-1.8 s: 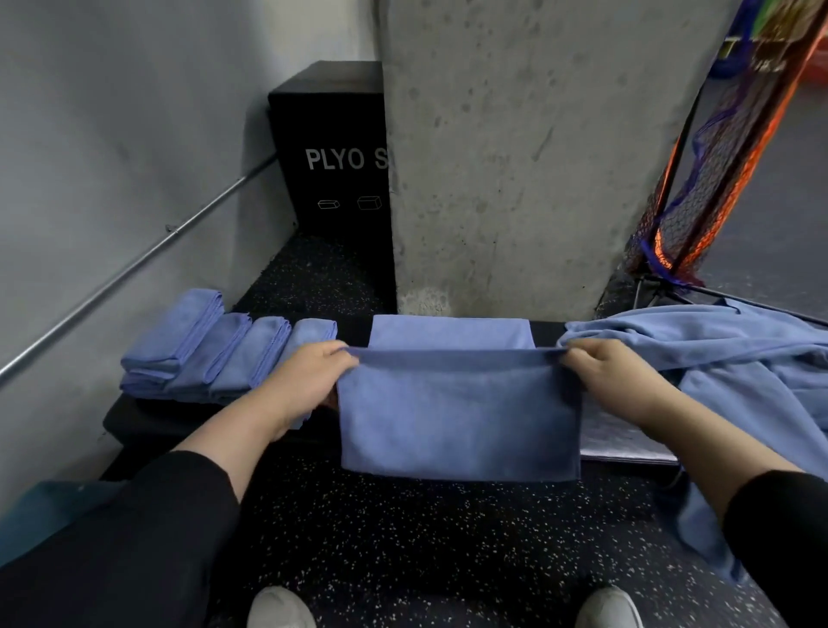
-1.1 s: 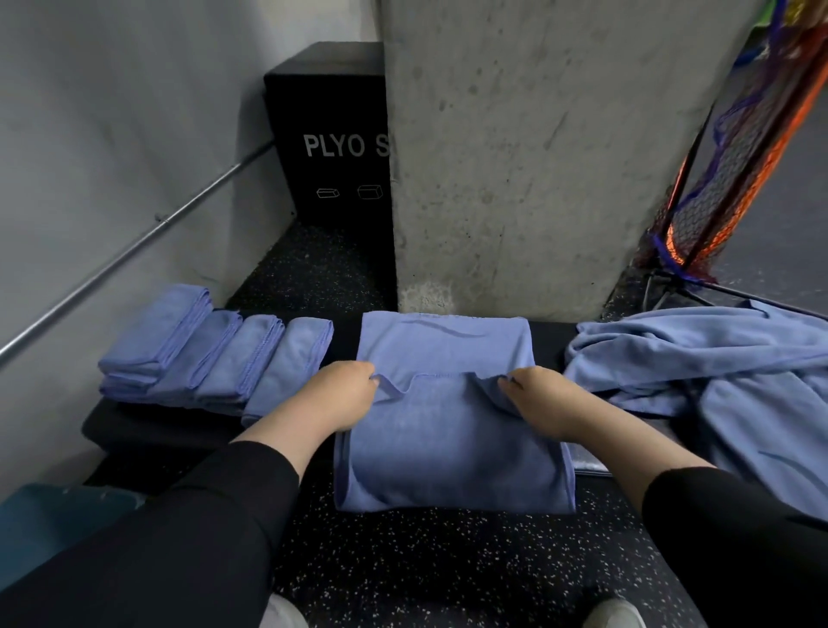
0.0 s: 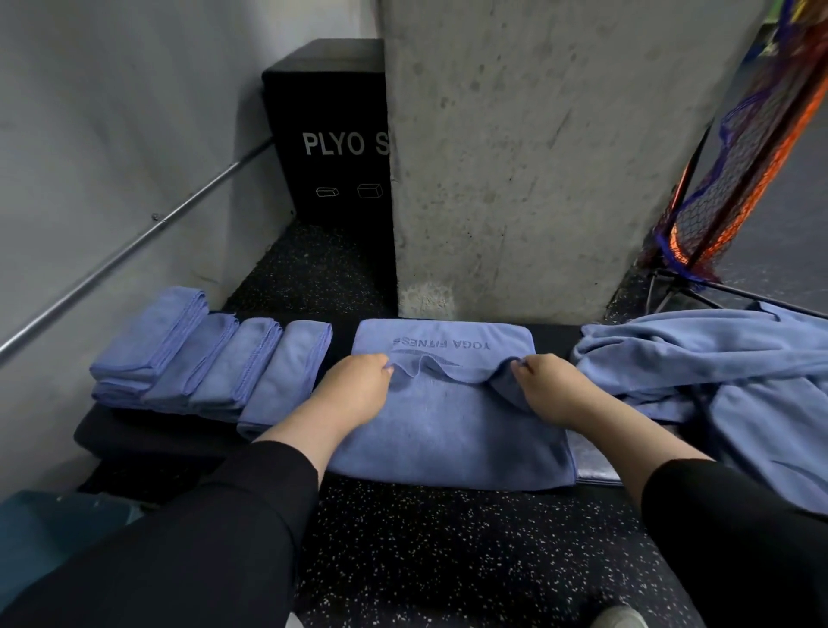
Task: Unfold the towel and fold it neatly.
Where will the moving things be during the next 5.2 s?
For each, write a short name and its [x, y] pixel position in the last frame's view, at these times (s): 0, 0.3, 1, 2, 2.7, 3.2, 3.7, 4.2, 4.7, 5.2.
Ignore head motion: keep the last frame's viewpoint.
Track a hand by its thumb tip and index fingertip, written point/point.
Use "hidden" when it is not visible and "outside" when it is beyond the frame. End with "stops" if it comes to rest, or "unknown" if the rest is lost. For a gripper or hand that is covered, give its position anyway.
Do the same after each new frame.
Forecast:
blue microfiber towel: [450, 408] [456, 436] [456, 428] [458, 433] [477, 396] [496, 408] [478, 399] [463, 397] [452, 386] [452, 386]
left hand: [385, 361]/[374, 382] [379, 384]/[373, 406] [366, 345]/[362, 361] [380, 358]/[380, 356] [332, 288]/[333, 292] [278, 258]/[303, 260] [339, 286]/[359, 286] [430, 382]/[425, 356] [413, 372]/[409, 341] [434, 456]/[426, 425]
right hand: [517, 362]/[520, 383] [529, 381]/[539, 411] [520, 338]/[525, 354] [514, 361]/[517, 354] [611, 296]/[636, 304] [663, 275]/[687, 290] [587, 264]/[591, 279] [492, 357]/[496, 357] [469, 391]/[477, 351] [518, 466]/[527, 452]

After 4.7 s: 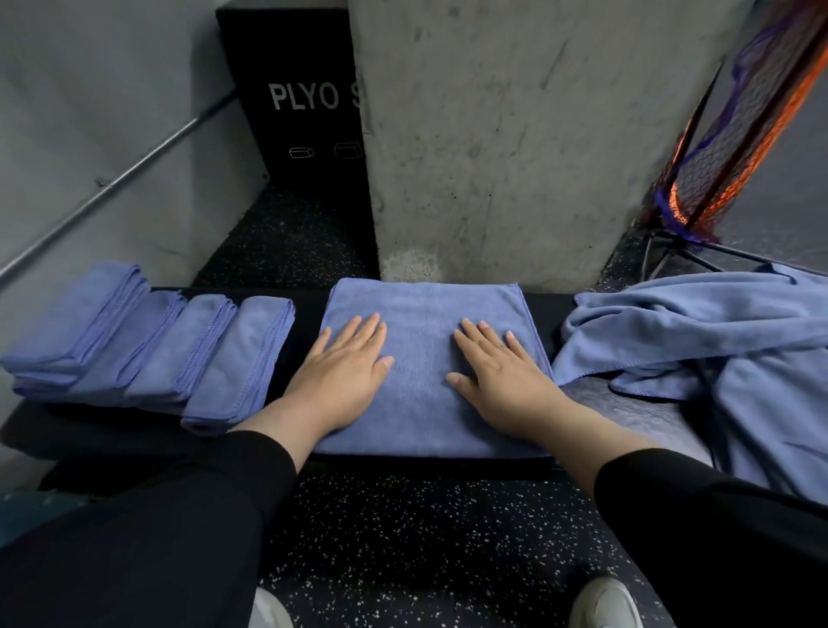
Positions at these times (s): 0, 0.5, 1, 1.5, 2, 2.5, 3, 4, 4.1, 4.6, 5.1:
blue microfiber towel: [430, 366] [430, 366] [427, 362] [431, 387] [429, 392] [428, 381] [424, 381] [415, 357] [409, 359] [408, 365] [412, 353]
left hand: [386, 353]/[382, 317] [405, 450]/[400, 412] [431, 451]/[417, 419] [323, 423]/[305, 437] [306, 343]/[308, 362] [324, 329]/[315, 319] [394, 391]/[398, 346] [363, 356]/[367, 347] [357, 365]/[364, 358] [359, 420]/[354, 399] [409, 447]/[405, 397]
right hand: [449, 372]/[458, 326] [500, 457]/[512, 440] [547, 419]/[545, 417] [564, 418]/[571, 431] [543, 328]/[533, 337] [514, 319]/[525, 319] [438, 393]/[464, 371] [432, 357]/[452, 354] [433, 360]/[448, 347] [439, 465]/[431, 421] [447, 399]/[466, 408]

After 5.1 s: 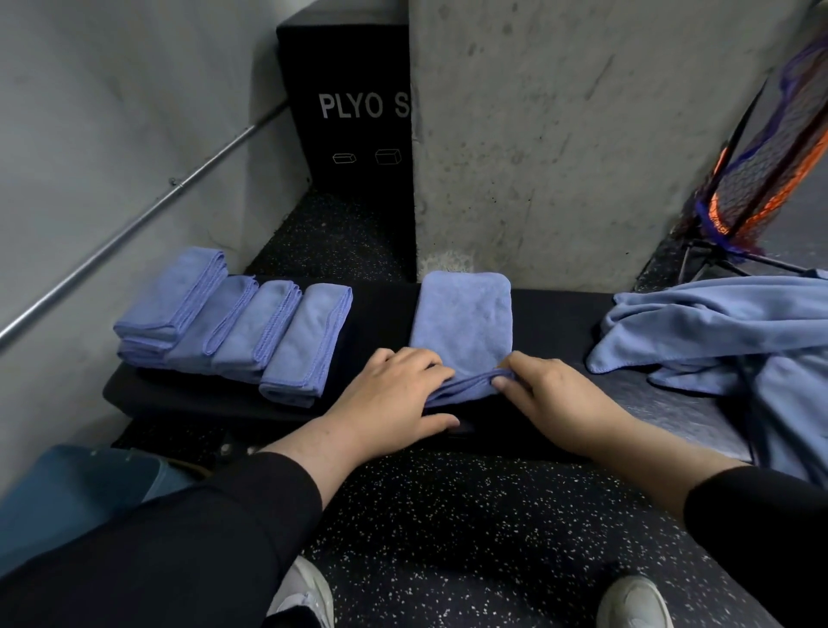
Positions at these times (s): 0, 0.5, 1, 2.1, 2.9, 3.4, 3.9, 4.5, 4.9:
blue microfiber towel: [463, 337] [474, 377] [465, 364] [467, 362] [473, 367] [470, 357] [470, 345] [332, 319] [217, 284]
left hand: [461, 418]/[456, 376] [446, 369]/[445, 381] [426, 335]/[414, 345] [449, 360]/[448, 331] [442, 361]/[430, 366] [453, 365]/[446, 331] [459, 355]/[440, 309] [318, 333]/[305, 311] [203, 309]/[181, 300]
right hand: [497, 378]/[512, 388] [510, 399]/[503, 388] [502, 333]/[518, 354] [494, 412]/[486, 367] [503, 371]/[515, 367] [500, 351]/[492, 342] [502, 334]/[508, 329] [379, 294]/[375, 283] [263, 241]/[266, 248]

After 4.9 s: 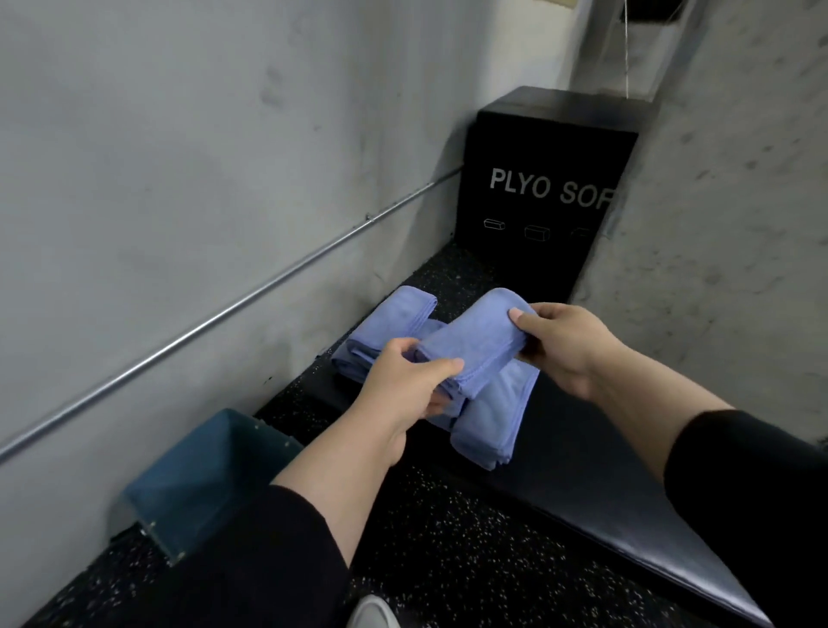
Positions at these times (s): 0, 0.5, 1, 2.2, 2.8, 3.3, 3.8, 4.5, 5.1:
blue microfiber towel: [476, 341] [435, 333] [437, 340] [464, 341] stops
blue microfiber towel: outside outside outside outside outside [755, 432] [771, 475] [703, 438] [743, 452]
left hand: [462, 360]/[436, 343] [415, 360]/[403, 352] [422, 377]/[426, 356] outside outside [709, 366]/[708, 393] [748, 435]/[734, 391] [682, 370]/[664, 344] [722, 408]/[695, 421]
right hand: [510, 311]/[503, 316] [457, 308]/[458, 315] [454, 320]/[445, 305] outside outside [817, 456]/outside [772, 430]/[781, 450] outside outside

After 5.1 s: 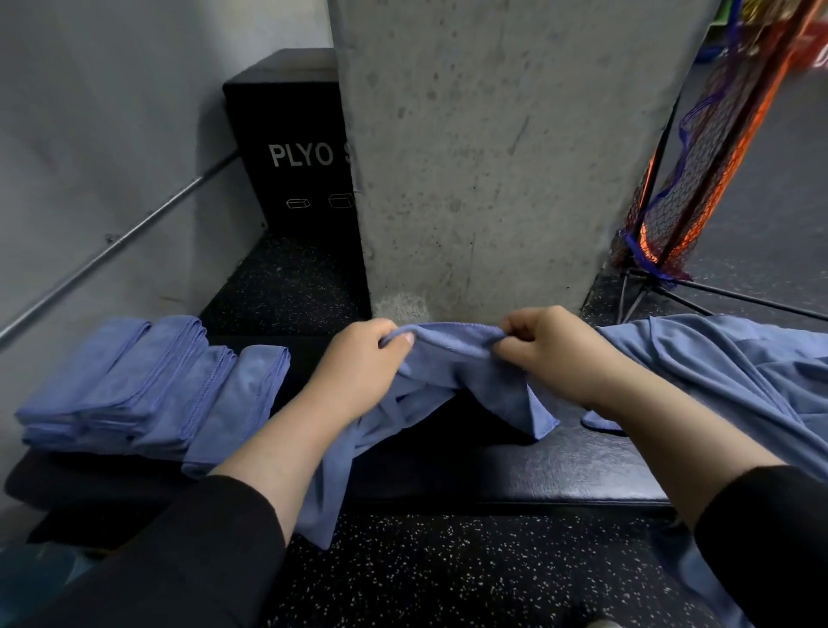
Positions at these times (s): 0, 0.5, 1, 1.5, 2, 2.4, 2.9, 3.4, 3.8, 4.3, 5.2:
blue microfiber towel: [427, 369] [412, 366] [393, 351] [381, 382] [393, 387] [394, 379] [413, 379] [420, 393] [435, 380] [430, 364] [454, 291]
left hand: [406, 335]/[386, 357] [402, 302]/[391, 339] [340, 269]/[347, 256] [364, 394]/[346, 405] [362, 325]/[381, 331] [379, 330]/[381, 337] [358, 319]/[361, 323] [398, 338]/[397, 345] [426, 367]/[412, 381] [445, 369]/[433, 348] [338, 285]/[345, 253]
right hand: [501, 345]/[504, 356] [468, 401]/[487, 400] [472, 311]/[494, 252] [421, 408]/[420, 393] [419, 368]/[411, 382] [461, 335]/[445, 345] [461, 329]/[449, 334] [455, 340]/[435, 347] [482, 319]/[457, 326] [471, 308]/[458, 320] [571, 274]/[557, 277]

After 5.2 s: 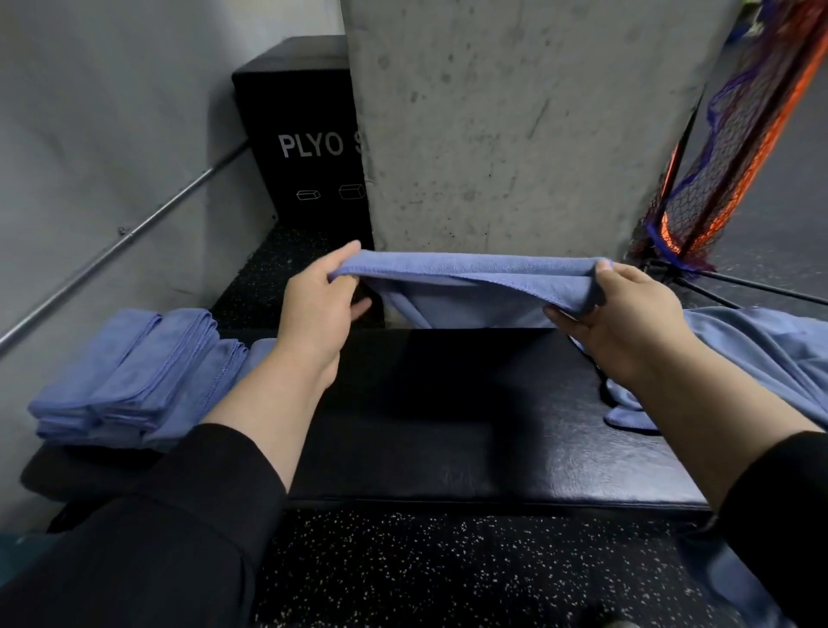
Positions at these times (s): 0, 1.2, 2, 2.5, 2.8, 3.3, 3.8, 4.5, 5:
blue microfiber towel: [472, 282] [455, 388] [461, 468] [437, 421] [434, 414] [455, 446] [463, 434] [458, 462] [458, 450]
left hand: [351, 277]/[358, 244] [375, 419]/[351, 436] [370, 511]/[359, 544] [320, 345]/[316, 380] [349, 369]/[337, 395] [353, 432]/[335, 463] [365, 340]/[361, 368] [353, 413]/[337, 446] [361, 361]/[351, 388]
right hand: [597, 264]/[582, 267] [553, 445]/[547, 433] [602, 518]/[631, 528] [518, 354]/[537, 379] [500, 362]/[518, 386] [530, 432]/[561, 461] [537, 340]/[534, 366] [535, 416]/[568, 446] [531, 349]/[545, 374]

